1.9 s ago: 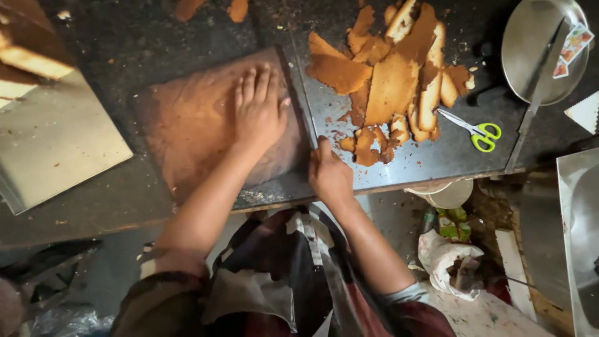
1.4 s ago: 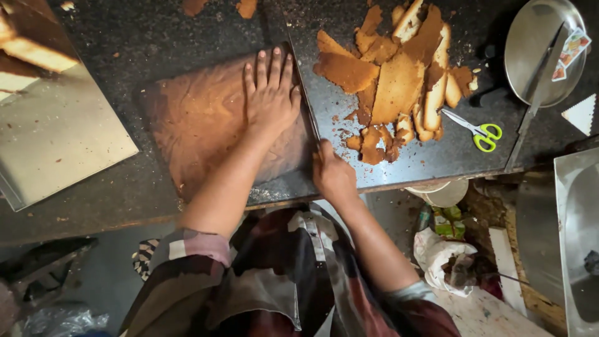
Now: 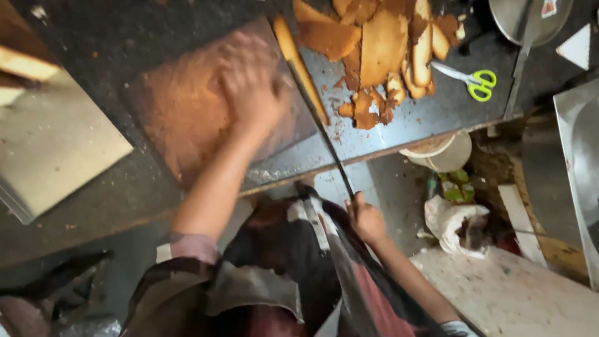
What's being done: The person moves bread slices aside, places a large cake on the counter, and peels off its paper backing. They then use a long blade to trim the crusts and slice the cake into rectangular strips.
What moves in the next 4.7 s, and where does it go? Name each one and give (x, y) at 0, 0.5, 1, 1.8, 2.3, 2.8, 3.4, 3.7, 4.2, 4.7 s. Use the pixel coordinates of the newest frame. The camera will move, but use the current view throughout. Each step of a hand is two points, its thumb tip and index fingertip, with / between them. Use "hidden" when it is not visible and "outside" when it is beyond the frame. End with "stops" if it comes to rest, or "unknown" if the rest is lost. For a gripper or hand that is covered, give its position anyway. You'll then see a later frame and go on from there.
large brown cake slab: (220, 105) (250, 133) (247, 120) (249, 109) (245, 94) (245, 102) (257, 101) (258, 107) (245, 102) (242, 111)
long knife with wooden handle: (326, 136) (326, 47) (300, 42) (286, 45) (319, 110) (335, 151) (324, 105) (328, 125) (330, 140) (340, 115)
long cake crust strip: (299, 67) (346, 21) stops
left hand: (277, 73)/(248, 41) (278, 121)/(249, 105) (266, 84)/(238, 59) (288, 65)/(272, 35) (310, 101)/(296, 70) (309, 101)/(294, 70) (310, 106)/(293, 77) (312, 108)/(296, 78) (316, 114)/(301, 83) (336, 138)/(323, 120)
right hand: (345, 201)/(355, 197) (333, 104)/(344, 103) (322, 111)/(328, 100) (309, 106)/(317, 99) (349, 175)/(356, 161) (356, 199)/(363, 185) (359, 169)/(360, 150) (366, 187)/(367, 171) (369, 202)/(370, 184) (366, 173)/(373, 166)

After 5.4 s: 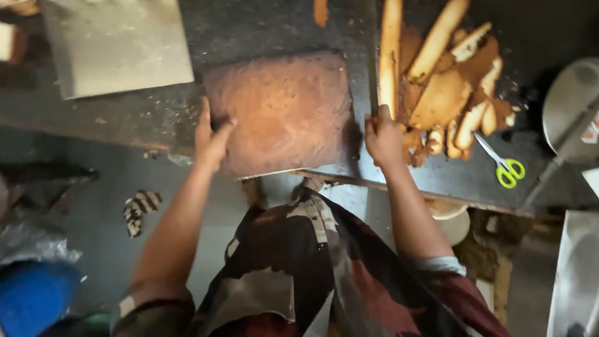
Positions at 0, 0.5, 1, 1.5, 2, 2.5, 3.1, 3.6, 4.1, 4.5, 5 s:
large brown cake slab: (279, 114) (274, 89) (278, 83) (277, 78) (272, 75) (283, 76) (302, 59) (292, 50) (324, 73) (307, 84) (320, 82)
long knife with wooden handle: (373, 56) (351, 100) (347, 98) (349, 78) (350, 129) (341, 60) (399, 25) (406, 51) (395, 84) (377, 58) (391, 47)
long cake crust strip: (389, 51) (425, 49) stops
long cake crust strip: hidden hidden hidden hidden (351, 89) (435, 87) stops
left hand: (235, 120)/(203, 98) (346, 81)/(345, 50) (343, 81)/(343, 47) (346, 77)/(346, 41) (299, 54)/(289, 20) (265, 1)/outside (319, 50)/(309, 12) (346, 107)/(353, 68) (370, 71)/(368, 49) (366, 65)/(373, 30) (379, 70)/(389, 35)
right hand: (366, 118)/(375, 118) (343, 163)/(351, 163) (342, 172)/(349, 169) (341, 170)/(351, 167) (342, 193)/(354, 191) (327, 141)/(335, 146) (360, 122)/(367, 124) (362, 136)/(369, 139) (370, 142)/(383, 135) (362, 127)/(369, 119) (374, 110)/(384, 98)

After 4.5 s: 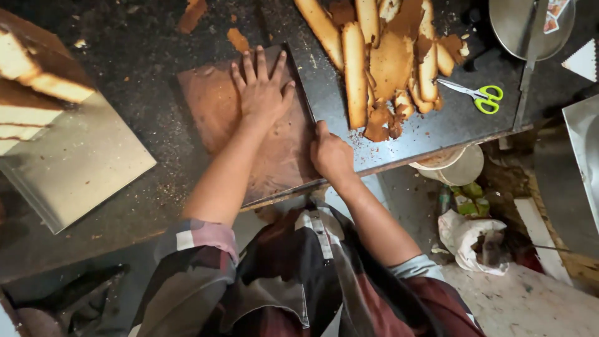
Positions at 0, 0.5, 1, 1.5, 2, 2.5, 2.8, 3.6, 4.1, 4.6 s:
large brown cake slab: (251, 126) (260, 119) (261, 108) (258, 107) (261, 108) (263, 103) (258, 102) (263, 106) (257, 113) (256, 110)
long knife with wooden handle: (298, 75) (306, 58) (316, 90) (335, 153) (332, 124) (323, 106) (338, 165) (341, 91) (251, 72) (254, 71)
left hand: (293, 84)/(282, 52) (306, 83)/(298, 50) (319, 130)/(313, 99) (327, 141)/(319, 108) (324, 140)/(317, 110) (324, 137)/(318, 108) (327, 134)/(319, 103) (277, 114)/(261, 84) (256, 100)/(246, 70) (257, 96)/(247, 66)
right hand: (317, 140)/(320, 129) (321, 119)/(324, 104) (338, 166)/(341, 147) (355, 220)/(357, 204) (348, 183)/(353, 167) (342, 168)/(343, 153) (361, 224)/(361, 203) (345, 160)/(350, 153) (270, 136)/(274, 127) (277, 147)/(280, 142)

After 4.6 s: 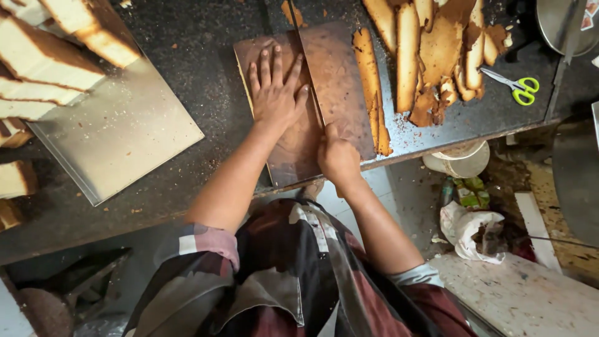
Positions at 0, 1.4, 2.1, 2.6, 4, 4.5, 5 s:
large brown cake slab: (304, 101) (311, 83) (306, 88) (310, 86) (312, 83) (303, 87) (300, 95)
long knife with wooden handle: (306, 61) (335, 162) (279, 57) (283, 64) (316, 162) (342, 72) (334, 66)
left hand: (307, 87)/(298, 55) (312, 104)/(308, 70) (283, 96)/(277, 67) (283, 94)/(277, 62) (279, 76)/(250, 46) (316, 118)/(302, 85) (332, 94)/(323, 61)
right hand: (325, 141)/(327, 136) (347, 225)/(355, 223) (292, 117)/(296, 111) (300, 132)/(304, 124) (336, 225)/(339, 218) (347, 130)/(351, 128) (342, 119)/(344, 114)

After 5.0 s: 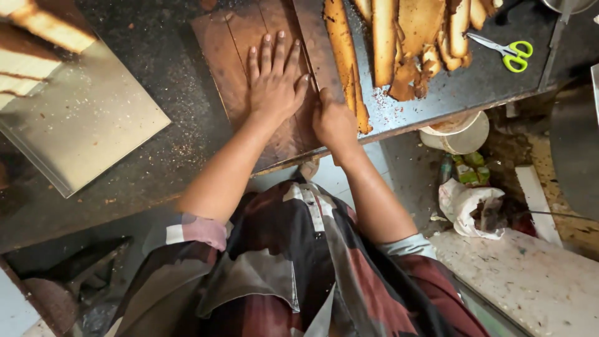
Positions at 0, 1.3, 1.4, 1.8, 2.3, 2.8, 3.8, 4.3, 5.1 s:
large brown cake slab: (271, 80) (278, 63) (279, 61) (292, 65) (285, 75) (302, 64) (334, 96) (359, 83) (411, 56)
long knife with wooden handle: (305, 45) (326, 89) (327, 83) (342, 99) (346, 37) (376, 19) (373, 8) (496, 40) (474, 182)
ragged browned crust strip: (345, 64) (345, 64) (345, 64) (345, 64) (345, 64) (387, 56) (436, 47) stops
left hand: (306, 76)/(294, 41) (315, 56)/(313, 20) (317, 58)/(316, 22) (302, 67)/(280, 31) (237, 55)/(232, 45) (256, 1)/outside (348, 144)/(334, 97) (432, 141)/(423, 109) (388, 165)/(378, 162)
right hand: (318, 103)/(321, 97) (346, 152)/(351, 143) (343, 150)/(348, 143) (357, 160)/(364, 160) (348, 106)/(347, 101) (369, 94)/(368, 77) (382, 98)/(384, 79) (428, 124)/(425, 118) (572, 240)/(561, 233)

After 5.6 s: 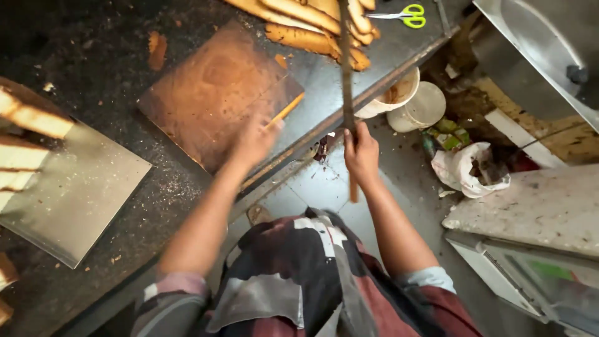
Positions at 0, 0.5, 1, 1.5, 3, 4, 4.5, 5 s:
large brown cake slab: (220, 95) (186, 100) (172, 104) (191, 117) (185, 139) (165, 120) (167, 122) (172, 127)
long knife with wooden handle: (346, 66) (286, 67) (274, 70) (276, 91) (267, 88) (266, 106) (261, 94) (275, 120)
left hand: (282, 126)/(273, 121) (197, 56)/(174, 45) (261, 130)/(232, 84) (284, 160)/(268, 119) (273, 159)/(241, 94) (260, 148)/(239, 78) (262, 146)/(256, 84) (263, 147)/(253, 85)
right hand: (345, 131)/(350, 130) (318, 117)/(323, 116) (303, 129)/(305, 124) (310, 149)/(309, 144) (295, 145)/(297, 140) (300, 164)/(302, 156) (297, 157)/(300, 153) (307, 174)/(311, 170)

